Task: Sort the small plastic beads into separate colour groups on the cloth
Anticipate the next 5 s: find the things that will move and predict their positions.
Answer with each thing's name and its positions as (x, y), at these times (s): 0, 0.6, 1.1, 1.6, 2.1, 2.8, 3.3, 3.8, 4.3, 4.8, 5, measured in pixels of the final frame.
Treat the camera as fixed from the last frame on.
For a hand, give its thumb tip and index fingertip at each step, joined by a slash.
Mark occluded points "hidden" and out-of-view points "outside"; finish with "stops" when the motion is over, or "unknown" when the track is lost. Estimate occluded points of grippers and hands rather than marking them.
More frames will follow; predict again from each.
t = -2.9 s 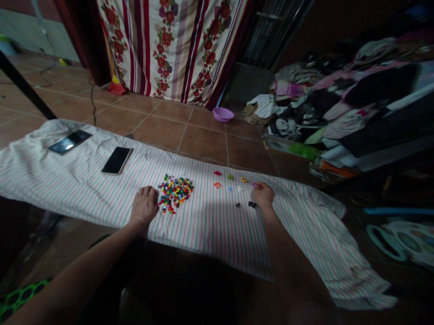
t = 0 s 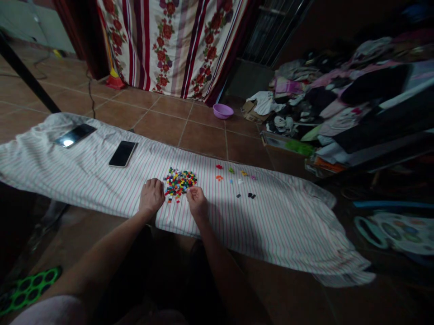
small purple bead: (189, 190) (208, 185) (245, 183) (256, 181) (254, 179) hidden hidden hidden hidden hidden hidden
right hand: (189, 191)/(189, 190) (209, 188)/(207, 186) (248, 184)/(247, 182) (259, 183)/(256, 182) (257, 182)/(253, 181) (231, 187)/(226, 185) (191, 191)/(187, 187) (192, 197)/(187, 194) (186, 188)/(183, 186) stops

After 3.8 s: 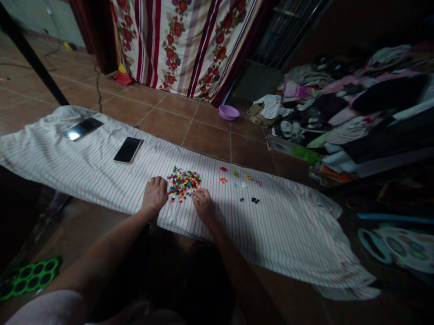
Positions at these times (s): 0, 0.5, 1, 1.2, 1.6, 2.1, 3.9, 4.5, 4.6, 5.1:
small purple bead: hidden hidden hidden (188, 185) (189, 184) (200, 189) (261, 186) hidden hidden hidden
right hand: (195, 198)/(190, 195) (190, 189)/(186, 186) (187, 188)/(185, 186) (188, 188)/(185, 187) (190, 189)/(187, 188) (202, 192)/(199, 190) (266, 189)/(263, 185) (232, 187)/(230, 185) (222, 190)/(218, 187) (199, 193)/(195, 188)

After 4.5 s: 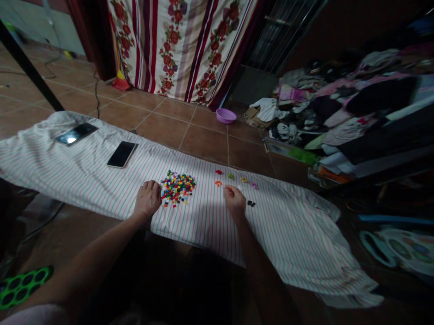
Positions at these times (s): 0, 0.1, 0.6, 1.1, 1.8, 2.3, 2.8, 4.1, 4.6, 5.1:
small orange bead: hidden hidden hidden hidden hidden hidden (187, 187) (208, 187) (219, 185) hidden
right hand: (227, 190)/(224, 187) (216, 193)/(213, 190) (194, 197)/(189, 191) (191, 195)/(186, 187) (194, 195)/(187, 188) (191, 192)/(187, 187) (187, 189)/(186, 186) (209, 187)/(209, 190) (220, 185)/(221, 187) (221, 190)/(220, 188)

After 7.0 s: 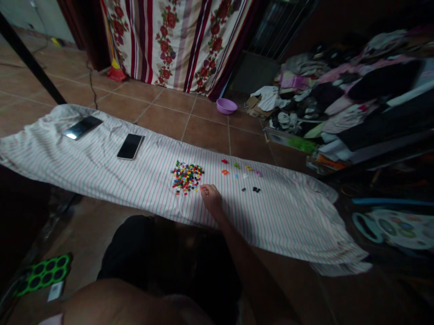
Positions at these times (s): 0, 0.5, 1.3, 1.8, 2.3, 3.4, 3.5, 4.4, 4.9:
small orange bead: (201, 188) (203, 186) (227, 176) hidden hidden hidden hidden hidden hidden
small orange bead: hidden hidden hidden hidden hidden (186, 186) (186, 186) (222, 179) (227, 176)
right hand: (204, 191)/(200, 189) (207, 188)/(202, 186) (230, 178)/(226, 176) (225, 183)/(220, 180) (185, 192)/(183, 189) (187, 189)/(185, 188) (188, 189)/(187, 188) (222, 180)/(222, 178) (229, 178)/(227, 177)

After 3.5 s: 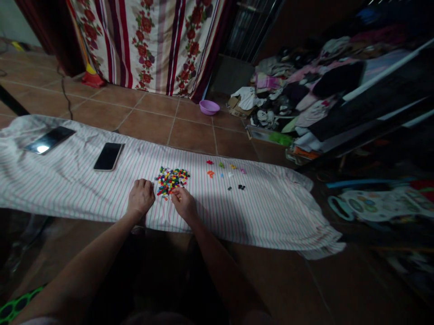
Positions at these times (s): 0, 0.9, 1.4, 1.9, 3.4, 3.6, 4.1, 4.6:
small orange bead: (172, 192) (208, 181) (212, 176) (212, 176) hidden hidden hidden hidden
small light blue bead: hidden hidden hidden hidden (185, 190) (188, 189) (200, 186) (217, 179)
right hand: (173, 194)/(172, 193) (208, 182)/(208, 180) (215, 179)/(213, 177) (215, 178)/(214, 175) (186, 192)/(184, 192) (188, 191)/(187, 191) (202, 190)/(200, 186) (219, 181)/(217, 178)

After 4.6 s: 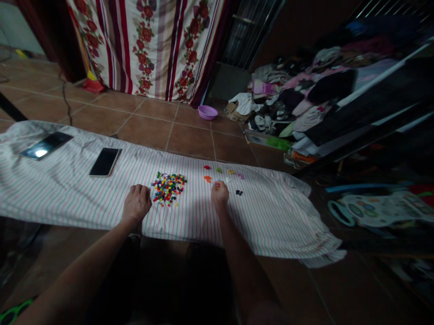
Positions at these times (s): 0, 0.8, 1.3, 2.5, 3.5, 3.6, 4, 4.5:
right hand: (216, 187)/(214, 184) (221, 185)/(220, 184) (187, 189)/(184, 188) (177, 195)/(173, 191) (167, 193)/(164, 190) (167, 193)/(165, 190) (169, 192)/(166, 190) (173, 193)/(170, 191)

